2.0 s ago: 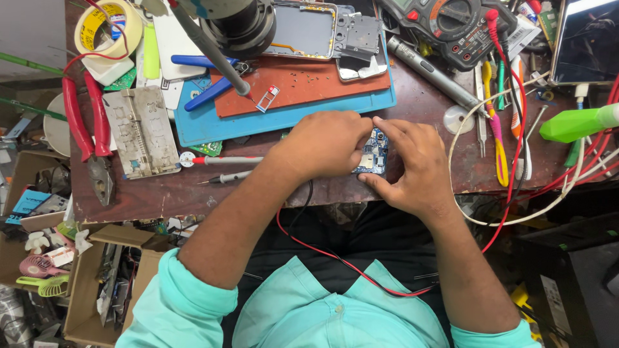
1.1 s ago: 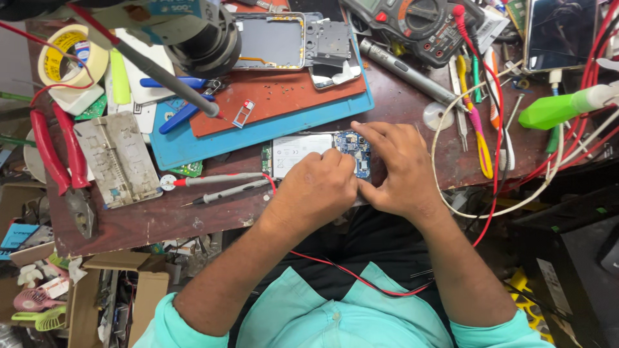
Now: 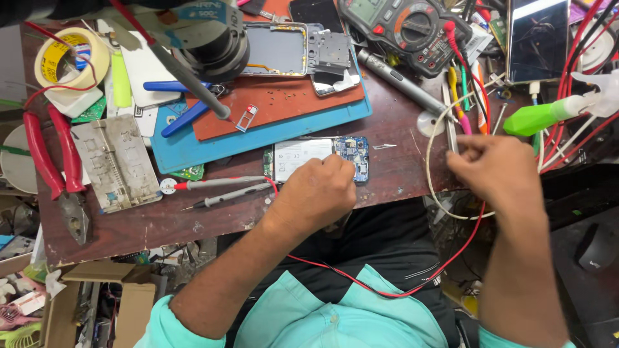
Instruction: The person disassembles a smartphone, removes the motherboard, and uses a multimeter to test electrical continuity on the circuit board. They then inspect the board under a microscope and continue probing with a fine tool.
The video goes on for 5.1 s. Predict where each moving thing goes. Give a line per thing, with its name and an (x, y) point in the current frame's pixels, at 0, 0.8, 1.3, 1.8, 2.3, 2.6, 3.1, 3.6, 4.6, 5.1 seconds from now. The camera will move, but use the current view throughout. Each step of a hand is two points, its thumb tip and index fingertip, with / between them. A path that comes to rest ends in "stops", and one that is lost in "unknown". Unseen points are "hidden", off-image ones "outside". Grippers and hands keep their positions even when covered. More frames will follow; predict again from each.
long metal tweezers: (449, 116) (444, 145) (406, 147) (403, 163) (401, 161) (401, 157) (424, 141) (414, 96) (424, 181) (410, 201)
opened phone chassis with white battery: (309, 157) (310, 157) (310, 148) (311, 148) (311, 147) (312, 145) (314, 144) (326, 146) stops
left hand: (340, 190)/(333, 190) (340, 196)/(332, 197) (325, 169)/(331, 161) (325, 171)/(331, 164) (325, 170)/(330, 165) (332, 180)/(334, 170) (333, 177)/(330, 171) (326, 168)/(332, 154) stops
right hand: (453, 158)/(465, 142) (399, 179)/(416, 157) (370, 176)/(378, 160) (366, 178)/(370, 172) (365, 176)/(371, 173) (368, 176)/(374, 170) (393, 152)/(403, 145) (385, 118)/(419, 72) (386, 181)/(416, 173) (375, 193)/(402, 188)

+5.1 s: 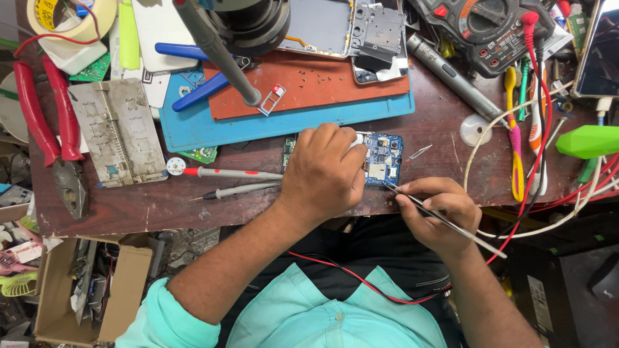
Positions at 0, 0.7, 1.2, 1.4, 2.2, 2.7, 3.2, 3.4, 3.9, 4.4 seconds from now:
long metal tweezers: (445, 220) (444, 222) (460, 200) (459, 195) (410, 244) (387, 239) (394, 244) (383, 239) (398, 244) (484, 203)
opened phone chassis with white battery: (355, 143) (356, 142) (355, 150) (355, 151) (355, 147) (349, 137) (338, 138) (338, 138) (337, 139) (337, 143)
left hand: (356, 167)/(362, 149) (360, 169)/(365, 151) (369, 175)/(362, 168) (363, 174)/(359, 169) (361, 173)/(355, 168) (375, 188)/(371, 163) (364, 181)/(356, 172) (360, 181)/(353, 172) (363, 185)/(372, 160) (374, 192)/(368, 160)
right hand: (399, 199)/(432, 199) (404, 199)/(436, 189) (412, 189)/(429, 182) (411, 188)/(436, 182) (389, 202)/(388, 202) (370, 206)/(366, 208) (380, 204)/(375, 202) (365, 206)/(362, 207) (379, 208)/(382, 200) (461, 187)/(473, 171)

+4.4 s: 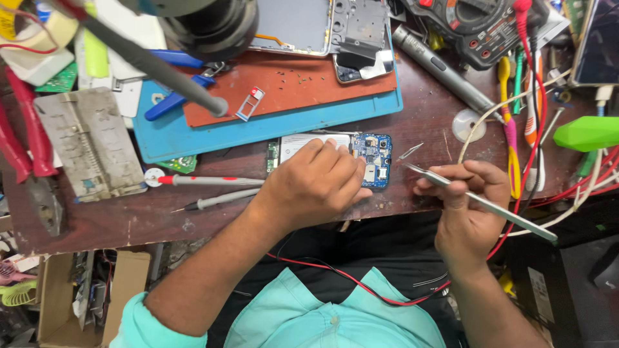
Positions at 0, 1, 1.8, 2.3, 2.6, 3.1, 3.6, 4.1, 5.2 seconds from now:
long metal tweezers: (480, 201) (477, 179) (428, 215) (430, 212) (446, 217) (438, 223) (403, 253) (388, 251) (381, 255)
opened phone chassis with white battery: (324, 145) (324, 148) (324, 148) (326, 145) (334, 140) (332, 140) (331, 141) (336, 140) (315, 138)
left hand: (365, 194)/(357, 161) (367, 190)/(344, 169) (366, 191)/(333, 183) (365, 192)/(334, 185) (364, 197)/(357, 170) (354, 193)/(342, 179) (351, 192)/(345, 178) (355, 189)/(342, 176) (357, 167)/(375, 141)
right hand: (455, 185)/(468, 168) (436, 177)/(470, 182) (392, 220)/(432, 221) (405, 216)/(413, 200) (418, 216)/(416, 201) (406, 205)/(410, 197) (386, 204)/(384, 198) (371, 205)/(375, 189) (355, 228)/(356, 206)

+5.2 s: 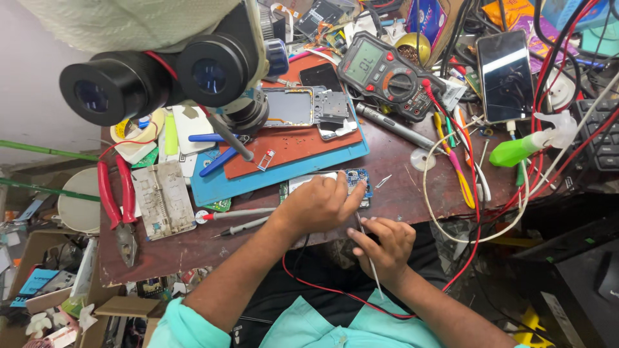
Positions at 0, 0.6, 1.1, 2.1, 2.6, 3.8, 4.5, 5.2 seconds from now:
blue phone motherboard: (358, 187) (323, 174) (334, 169) (418, 135) (340, 173) (343, 180) (384, 253) (395, 290)
long metal tweezers: (369, 256) (393, 136) (348, 123) stops
opened phone chassis with white battery: (314, 181) (329, 195) stops
left hand: (348, 200)/(357, 178) (297, 175)/(316, 169) (307, 174)/(326, 166) (308, 179)/(311, 153) (333, 199)/(319, 153) (335, 204)/(325, 160) (358, 297)/(341, 232) (359, 321)/(354, 260)
right hand: (352, 246)/(351, 229) (388, 139)/(399, 151) (358, 181)/(360, 135) (414, 162)/(427, 121) (346, 189)/(356, 149) (351, 202)/(359, 153) (417, 290)/(418, 206) (426, 297)/(453, 235)

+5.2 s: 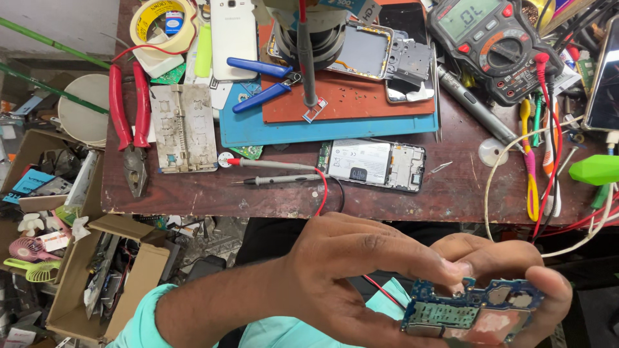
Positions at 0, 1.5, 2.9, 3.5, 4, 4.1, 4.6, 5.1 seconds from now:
blue phone motherboard: (470, 311) (535, 43) (449, 113) (452, 108) (450, 122) (449, 119) stops
left hand: (428, 343)/(444, 271) (512, 80)/outside (428, 153)/(428, 87) (429, 162)/(430, 92) (429, 162)/(433, 92) (432, 158)/(433, 92) (427, 159)/(429, 91) (428, 159)/(428, 89)
right hand: (498, 324)/(557, 263) (515, 91)/(575, 12) (462, 144)/(481, 80) (498, 143)/(532, 42) (434, 163)/(448, 114) (449, 153)/(465, 105) (464, 134)/(479, 88) (466, 135)/(481, 86)

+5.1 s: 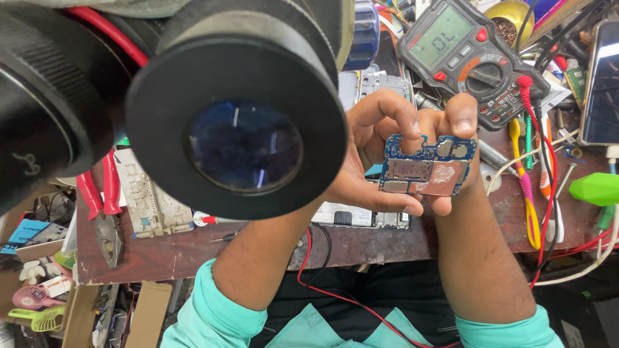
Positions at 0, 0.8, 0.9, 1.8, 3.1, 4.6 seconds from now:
blue phone motherboard: (427, 165) (431, 169) (431, 169) (431, 171) (430, 171) (370, 139)
left hand: (412, 216)/(402, 140) (411, 224)/(404, 147) (412, 224)/(405, 147) (416, 210)/(410, 144) (417, 217)/(408, 144) (367, 160)/(350, 100)
right hand: (452, 182)/(462, 130) (450, 194)/(465, 128) (449, 196)/(465, 130) (415, 201)/(422, 133) (413, 198)/(423, 128) (374, 158)/(393, 103)

